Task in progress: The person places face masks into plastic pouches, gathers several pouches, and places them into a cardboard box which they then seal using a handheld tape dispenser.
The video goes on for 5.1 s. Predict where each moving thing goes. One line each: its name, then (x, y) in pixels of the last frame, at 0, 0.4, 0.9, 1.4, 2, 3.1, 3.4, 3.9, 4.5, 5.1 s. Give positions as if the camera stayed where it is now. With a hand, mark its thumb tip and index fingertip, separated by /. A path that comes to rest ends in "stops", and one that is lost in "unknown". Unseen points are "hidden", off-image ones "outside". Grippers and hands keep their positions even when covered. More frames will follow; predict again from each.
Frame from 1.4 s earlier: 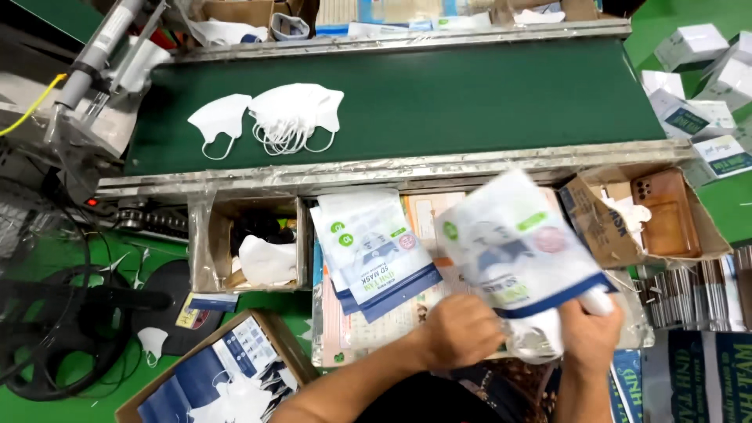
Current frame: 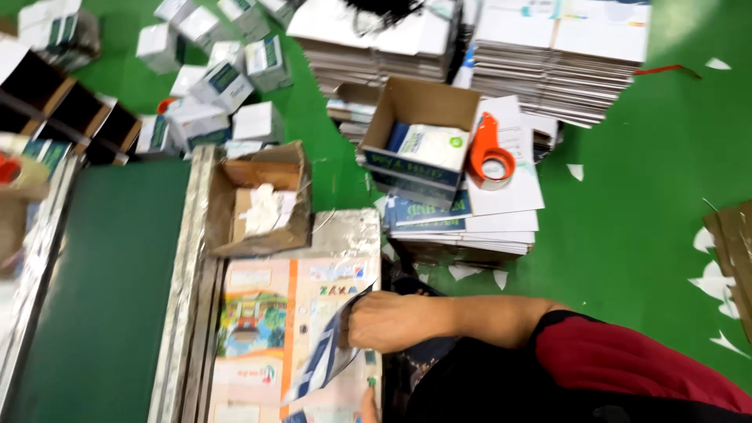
white and blue plastic mask pouch: (329, 347) (332, 371) (305, 272) (285, 288) stops
stack of white face masks: outside outside outside outside (259, 408) (302, 218) (305, 324) (324, 362) (340, 378) (326, 361)
left hand: (357, 376)/(340, 372) (303, 418)/(297, 421) (247, 406)/(189, 416) outside (350, 411)/(284, 400) (312, 388)/(299, 377) (325, 379)/(316, 364) (336, 378)/(310, 370) (357, 368)/(332, 359) (336, 345)/(315, 338)
right hand: (374, 348)/(374, 341) (353, 331)/(341, 319) (364, 250)/(364, 243) (368, 308)/(355, 302) (337, 330)/(334, 320) (351, 219)/(352, 218) (356, 283)/(352, 283) (353, 357)/(325, 335) (355, 363)/(343, 362) (346, 349)/(336, 347)

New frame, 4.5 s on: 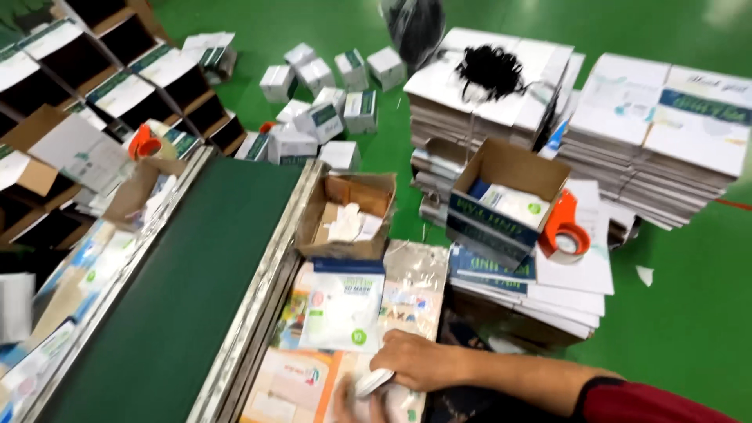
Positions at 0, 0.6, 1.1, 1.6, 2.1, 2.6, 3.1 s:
stack of white face masks: (372, 382) (363, 363) (379, 359) (353, 350) (348, 344) (344, 346) (344, 348)
left hand: (377, 385)/(356, 368) (362, 357)/(344, 343) (338, 377)/(325, 368) (427, 354)/(416, 332) (426, 349)/(415, 326) (425, 347)/(413, 322) (422, 353)/(409, 330)
right hand: (388, 373)/(376, 368) (382, 358)/(374, 352) (365, 338)/(353, 337) (354, 342)/(348, 336) (355, 333)/(346, 330) (358, 344)/(359, 344) (358, 340)/(349, 339)

